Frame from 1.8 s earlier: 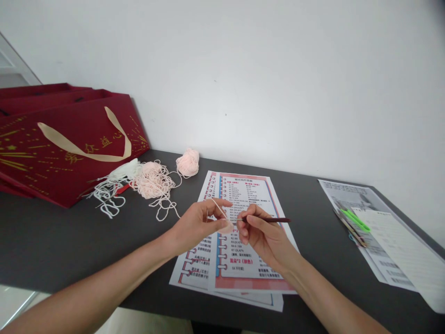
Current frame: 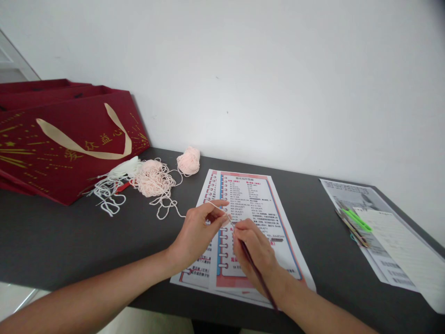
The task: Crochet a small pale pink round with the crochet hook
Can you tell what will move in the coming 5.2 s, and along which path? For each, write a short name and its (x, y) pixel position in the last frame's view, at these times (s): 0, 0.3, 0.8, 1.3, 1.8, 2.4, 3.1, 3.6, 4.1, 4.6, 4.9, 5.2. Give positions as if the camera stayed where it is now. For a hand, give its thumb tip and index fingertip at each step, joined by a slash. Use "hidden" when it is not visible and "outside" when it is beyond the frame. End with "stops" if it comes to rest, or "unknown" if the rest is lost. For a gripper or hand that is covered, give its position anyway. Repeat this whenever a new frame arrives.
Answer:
dark red-handled crochet hook: (254, 267) (258, 261) (253, 259) (258, 256) (268, 223) (269, 228) (265, 220) (248, 267) (271, 230) (276, 232) (274, 231) (262, 222)
small pale pink crocheted round: (225, 222) (225, 221) (227, 227) (229, 225) (223, 216) (223, 216) (228, 222) (227, 230) (222, 228) (216, 236) (213, 243) (223, 230)
left hand: (227, 216)/(229, 214) (226, 215)/(225, 219) (233, 222)/(230, 223) (234, 218)/(235, 206) (227, 211)/(232, 198) (226, 212)/(231, 200) (232, 217)/(227, 218) (235, 223)/(235, 203) (227, 222)/(233, 204) (223, 231)/(235, 216) (220, 237)/(235, 224) (230, 227)/(235, 209)
right hand: (237, 237)/(233, 242) (238, 233)/(235, 238) (237, 237)/(227, 240) (238, 231)/(234, 232) (249, 212)/(251, 222) (247, 218)/(247, 225) (247, 214)/(250, 218) (237, 239)/(228, 240) (248, 223)/(250, 222) (251, 231)/(252, 230) (254, 235)/(256, 233) (248, 221)/(249, 224)

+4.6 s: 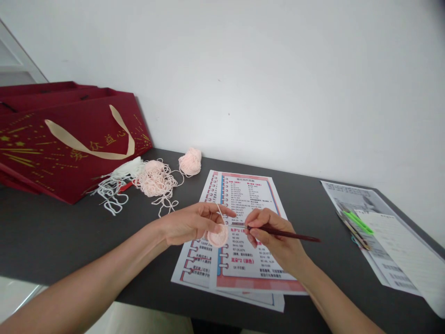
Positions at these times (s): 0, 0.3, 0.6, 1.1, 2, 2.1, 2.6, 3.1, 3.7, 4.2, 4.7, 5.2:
dark red-handled crochet hook: (276, 232) (274, 231) (262, 222) (272, 225) (273, 231) (272, 228) (274, 245) (268, 248) (257, 261) (266, 254) (262, 261) (263, 222)
small pale pink crocheted round: (218, 236) (215, 242) (224, 230) (226, 228) (226, 228) (226, 228) (225, 226) (225, 223) (227, 233) (225, 224) (224, 219) (228, 225)
left hand: (224, 230)/(236, 216) (221, 236)/(236, 224) (230, 227)/(236, 209) (234, 223)/(235, 205) (232, 222)/(228, 189) (232, 223)/(227, 190) (231, 220)/(231, 197) (228, 217)/(227, 222) (233, 229)/(233, 202) (232, 218)/(227, 194) (228, 215)/(231, 196) (233, 220)/(235, 210)
right hand: (251, 231)/(253, 230) (255, 235)/(257, 233) (248, 221)/(250, 225) (252, 219)/(254, 224) (249, 222)/(251, 227) (250, 222)/(252, 228) (247, 229)/(248, 235) (245, 229)/(245, 234) (238, 242)/(230, 245) (242, 233)/(241, 236) (242, 241)/(237, 245) (248, 218)/(252, 223)

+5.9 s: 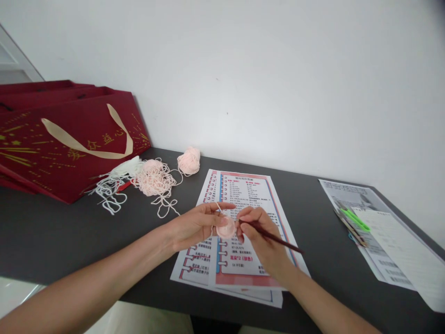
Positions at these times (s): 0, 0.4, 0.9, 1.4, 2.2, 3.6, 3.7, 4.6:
dark red-handled crochet hook: (266, 234) (272, 227) (272, 229) (263, 219) (265, 219) (256, 264) (248, 268) (263, 244)
small pale pink crocheted round: (226, 228) (220, 229) (216, 240) (223, 227) (225, 229) (223, 222) (223, 222) (222, 219)
left hand: (230, 221)/(235, 206) (226, 224)/(234, 209) (221, 234)/(235, 220) (230, 222)/(232, 200) (232, 224)/(229, 195) (227, 216)/(225, 217) (226, 217)/(224, 218) (223, 215)/(223, 220)
right hand: (243, 226)/(244, 225) (248, 223)/(251, 223) (250, 233)/(254, 230) (246, 215)/(249, 218) (248, 215)/(250, 219) (237, 239)/(234, 243) (232, 247)/(226, 250) (239, 227)/(241, 231)

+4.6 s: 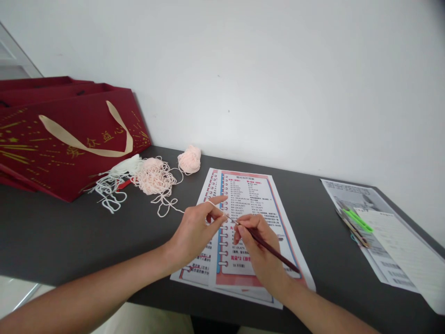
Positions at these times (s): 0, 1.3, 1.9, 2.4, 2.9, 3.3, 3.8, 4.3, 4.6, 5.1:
dark red-handled crochet hook: (265, 245) (272, 230) (270, 238) (264, 221) (259, 219) (264, 220) (271, 222) (261, 219) (263, 224) (245, 270)
small pale pink crocheted round: (222, 219) (222, 217) (221, 218) (227, 225) (228, 228) (226, 224) (223, 224) (228, 225) (228, 230) (228, 233)
left hand: (224, 215)/(224, 220) (227, 214)/(228, 191) (225, 214)/(232, 196) (231, 220)/(235, 203) (232, 224)/(234, 200) (232, 219)/(231, 218) (231, 216)/(230, 219) (234, 222)/(233, 215) (233, 226)/(232, 199) (235, 229)/(237, 206)
right hand: (240, 227)/(242, 231) (248, 217)/(249, 225) (245, 224)/(246, 229) (248, 216)/(250, 220) (245, 213)/(250, 218) (249, 214)/(252, 220) (251, 215)/(254, 220) (248, 212)/(253, 217) (245, 217)/(248, 221) (235, 242)/(224, 241)

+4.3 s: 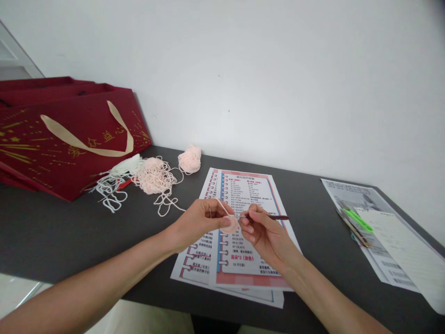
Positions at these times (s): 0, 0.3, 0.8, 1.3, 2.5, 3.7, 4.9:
dark red-handled crochet hook: (261, 218) (263, 223) (246, 269) (273, 228) (260, 219) (275, 234) (250, 263)
left hand: (234, 221)/(233, 215) (233, 225)/(232, 198) (236, 228)/(237, 205) (227, 224)/(235, 207) (235, 226)/(238, 207) (232, 223)/(232, 218) (231, 220)/(230, 224)
right hand: (248, 211)/(253, 216) (246, 216)/(248, 220) (235, 241)/(225, 240) (250, 221)/(253, 222) (246, 213)/(248, 217) (247, 223)/(251, 231) (235, 236)/(230, 240)

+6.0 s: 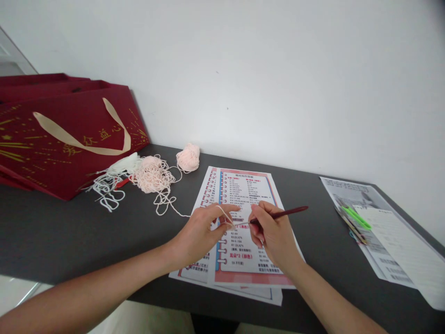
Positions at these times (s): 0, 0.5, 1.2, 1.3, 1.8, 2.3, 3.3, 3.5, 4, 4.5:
dark red-handled crochet hook: (271, 217) (268, 214) (275, 223) (274, 230) (258, 261) (262, 248) (255, 254) (249, 262) (259, 251) (253, 262)
small pale pink crocheted round: (226, 227) (227, 227) (226, 226) (226, 225) (224, 224) (223, 223) (223, 228) (224, 234) (226, 223) (219, 214)
left hand: (233, 223)/(241, 210) (233, 221)/(232, 219) (232, 219)/(231, 210) (231, 218)/(230, 203) (229, 217)/(225, 215) (226, 217)/(225, 217) (228, 224)/(228, 201) (229, 231)/(234, 211) (230, 217)/(226, 218) (223, 209)/(220, 215)
right hand: (250, 205)/(258, 222) (248, 207)/(256, 217) (247, 211)/(252, 223) (246, 214)/(251, 228) (236, 232)/(237, 244) (238, 225)/(240, 237) (236, 236)/(228, 235) (234, 246)/(223, 245) (238, 226)/(235, 230) (237, 241)/(230, 247)

